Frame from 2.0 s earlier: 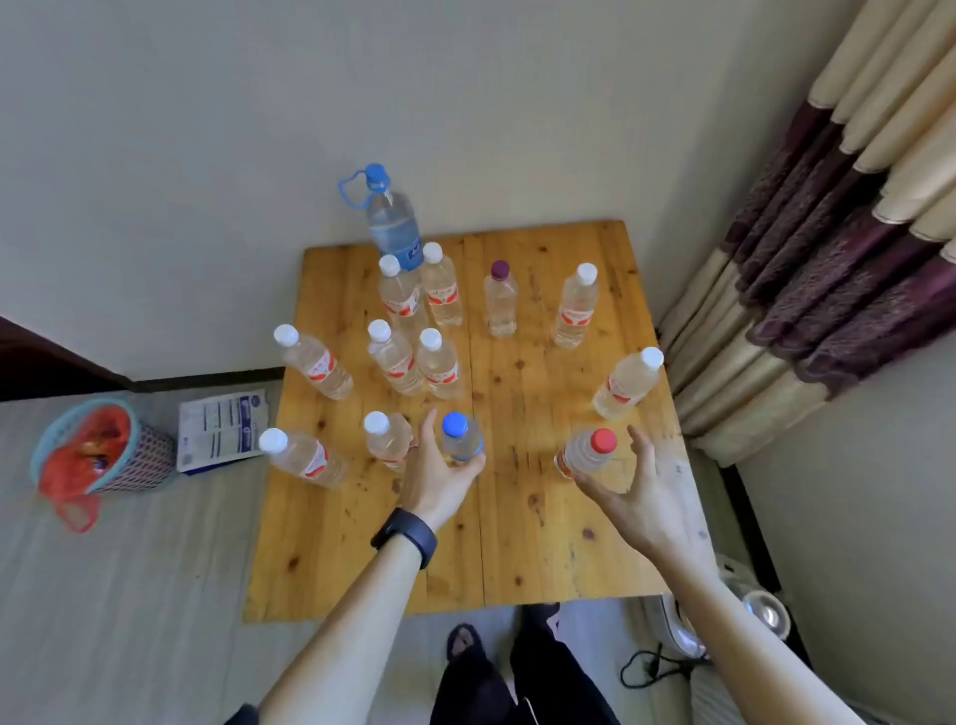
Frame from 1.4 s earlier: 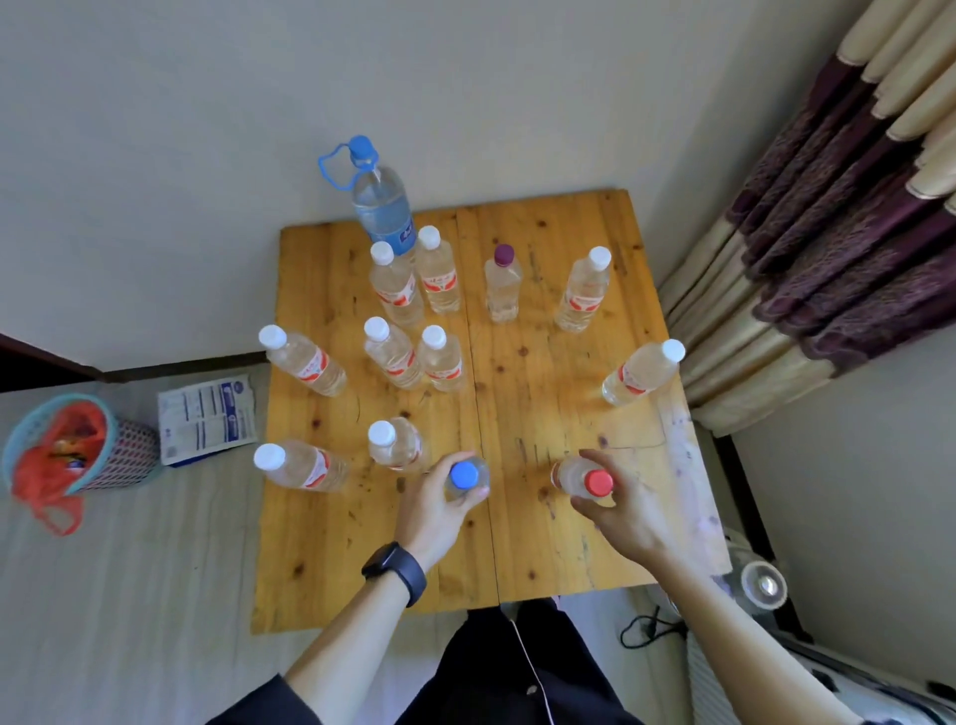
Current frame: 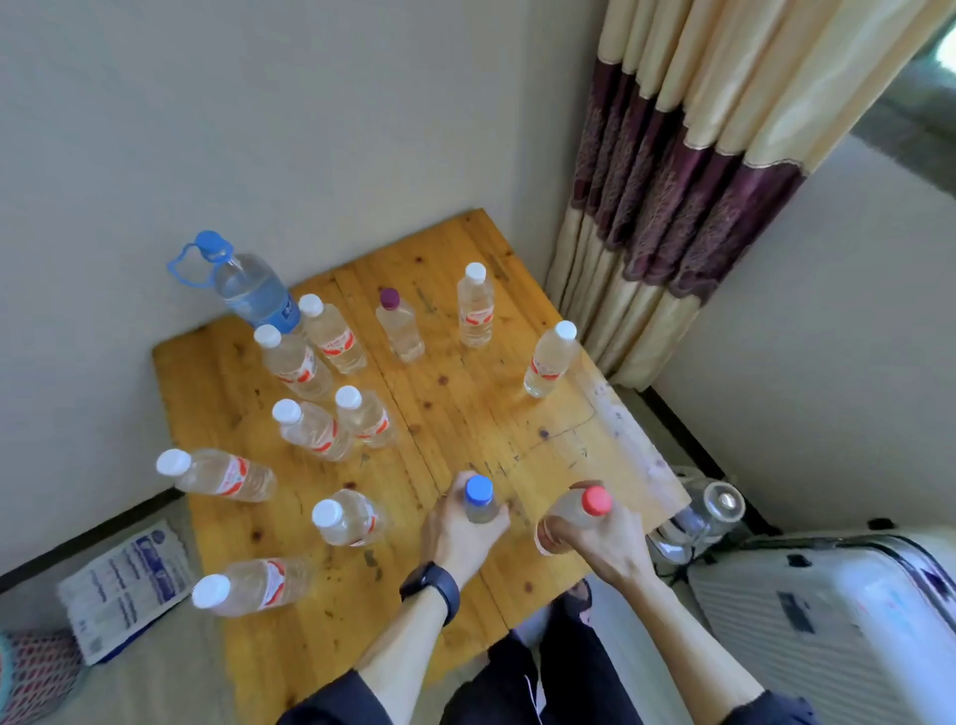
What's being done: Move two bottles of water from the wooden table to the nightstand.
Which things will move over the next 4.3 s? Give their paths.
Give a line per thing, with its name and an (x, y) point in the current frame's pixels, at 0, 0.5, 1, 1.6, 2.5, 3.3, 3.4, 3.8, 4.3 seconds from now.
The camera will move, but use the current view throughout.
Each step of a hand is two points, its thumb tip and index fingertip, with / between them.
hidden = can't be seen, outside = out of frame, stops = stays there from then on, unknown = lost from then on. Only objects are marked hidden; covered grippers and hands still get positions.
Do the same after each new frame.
small blue-capped water bottle: (480, 501) (804, 578) outside hidden hidden hidden hidden hidden hidden
red-capped water bottle: (571, 519) outside hidden hidden hidden hidden hidden hidden hidden
left hand: (508, 506)/(485, 488) (866, 608)/(821, 548) unknown
right hand: (553, 525)/(570, 496) outside unknown

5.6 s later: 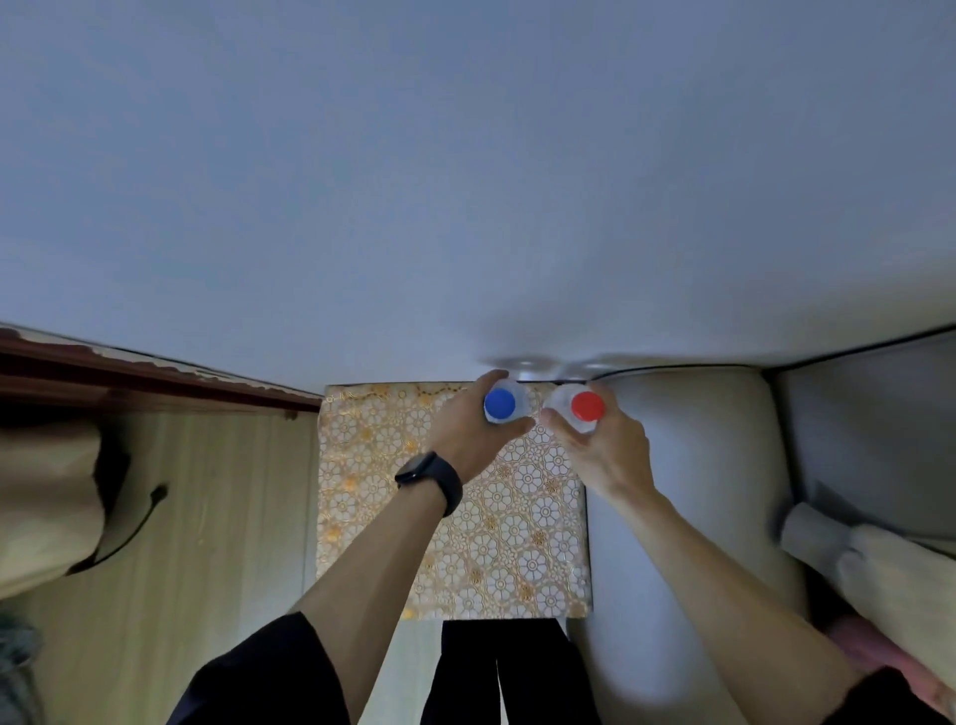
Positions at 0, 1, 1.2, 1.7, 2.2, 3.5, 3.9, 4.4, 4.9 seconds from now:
red-capped water bottle: (575, 407) (567, 387) (566, 389) (567, 388) (561, 394) hidden hidden hidden hidden
left hand: (534, 418)/(506, 375) (527, 413)/(489, 369) (523, 419)/(488, 366) (513, 409)/(509, 371) (502, 419)/(487, 361) outside unknown
right hand: (542, 410)/(575, 388) (538, 413)/(574, 368) (548, 426)/(577, 366) (545, 408)/(578, 372) (562, 439)/(591, 384) unknown

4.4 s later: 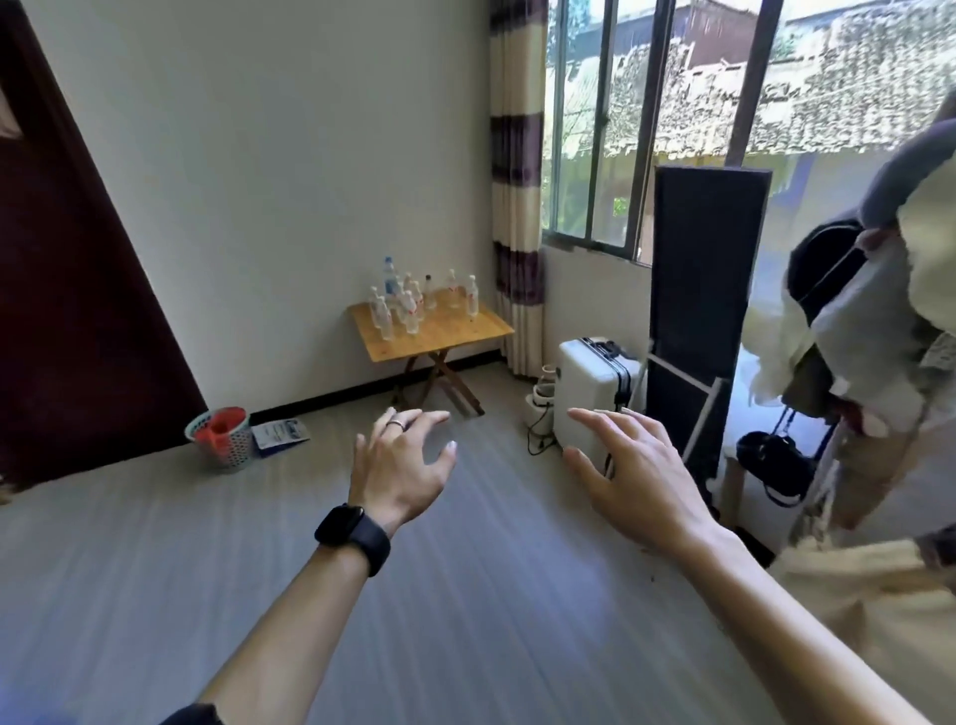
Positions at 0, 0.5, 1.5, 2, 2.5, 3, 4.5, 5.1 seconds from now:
left hand: (451, 442)/(446, 413) (430, 322)/(422, 307) (392, 261)/(388, 257) (380, 268)/(377, 266) (384, 284)/(380, 283) (390, 294)/(369, 298) (399, 307)/(388, 305) (397, 306)/(391, 305)
right hand: (570, 449)/(573, 408) (514, 302)/(515, 283) (434, 251)/(435, 245) (412, 258)/(413, 254) (412, 279)/(412, 277) (401, 290)/(411, 287) (400, 310)/(406, 305) (404, 309)/(409, 305)

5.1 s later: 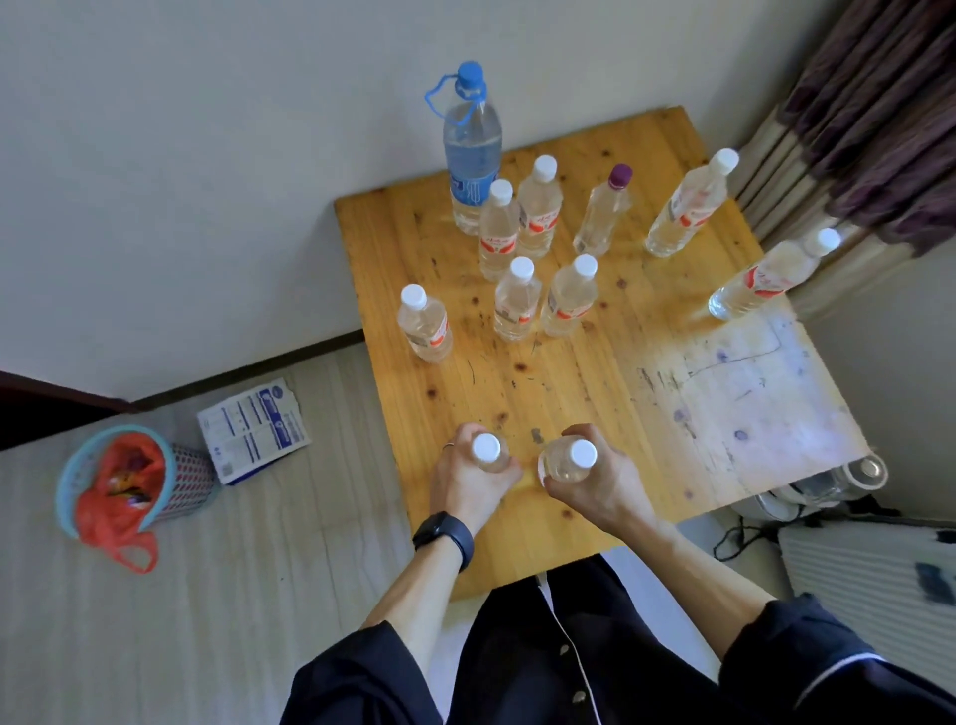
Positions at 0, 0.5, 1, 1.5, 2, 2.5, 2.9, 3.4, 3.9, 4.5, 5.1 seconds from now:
white-capped water bottle: (488, 453) (676, 487) outside outside hidden hidden hidden hidden hidden hidden hidden
white-capped water bottle: (566, 460) (794, 588) outside hidden hidden hidden hidden hidden hidden hidden hidden
left hand: (520, 461)/(493, 442) (726, 528)/(710, 480) outside unknown
right hand: (547, 480)/(566, 443) (782, 587)/(836, 579) outside unknown

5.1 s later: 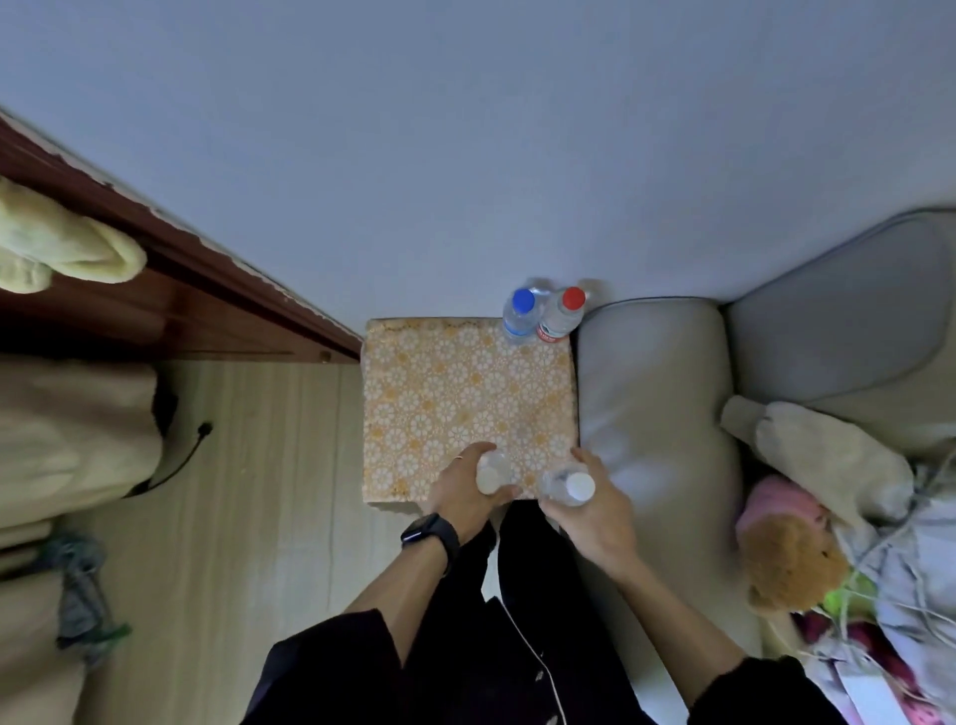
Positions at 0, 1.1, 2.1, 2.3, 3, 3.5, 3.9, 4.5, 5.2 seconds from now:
white-capped water bottle: (493, 474) (504, 436) (524, 347) (520, 346) (526, 346) (527, 350) (527, 350) (527, 350) hidden
white-capped water bottle: (566, 484) (558, 445) (563, 350) (559, 348) (566, 348) (565, 349) (565, 349) (565, 349) hidden
left hand: (523, 482)/(495, 443) (518, 451)/(486, 419) (531, 365)/(509, 335) (528, 365)/(505, 334) (532, 365)/(505, 324) (514, 369)/(501, 327) (461, 397)/(449, 351) (224, 501)/(196, 461) outside
right hand: (540, 498)/(567, 452) (534, 454)/(566, 433) (544, 356)/(567, 338) (539, 352)/(564, 334) (543, 354)/(571, 335) (552, 375)/(581, 351) (567, 427)/(563, 405) (352, 463)/(332, 440) outside

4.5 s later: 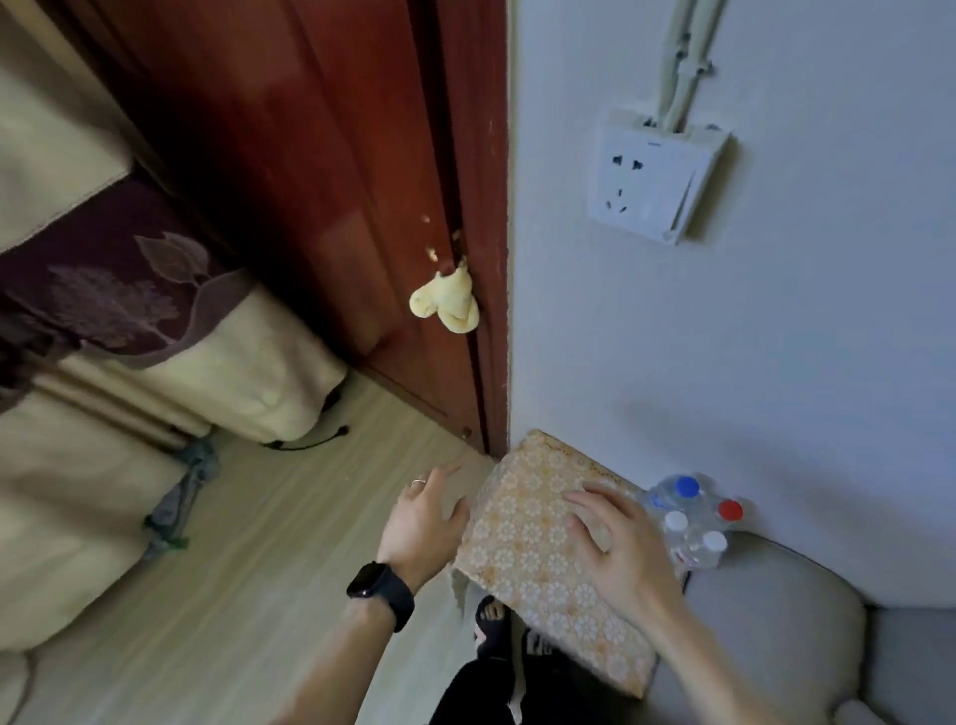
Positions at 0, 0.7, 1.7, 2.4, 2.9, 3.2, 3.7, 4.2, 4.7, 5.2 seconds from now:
left hand: (464, 495)/(458, 460) outside unknown
right hand: (568, 522)/(559, 500) outside unknown

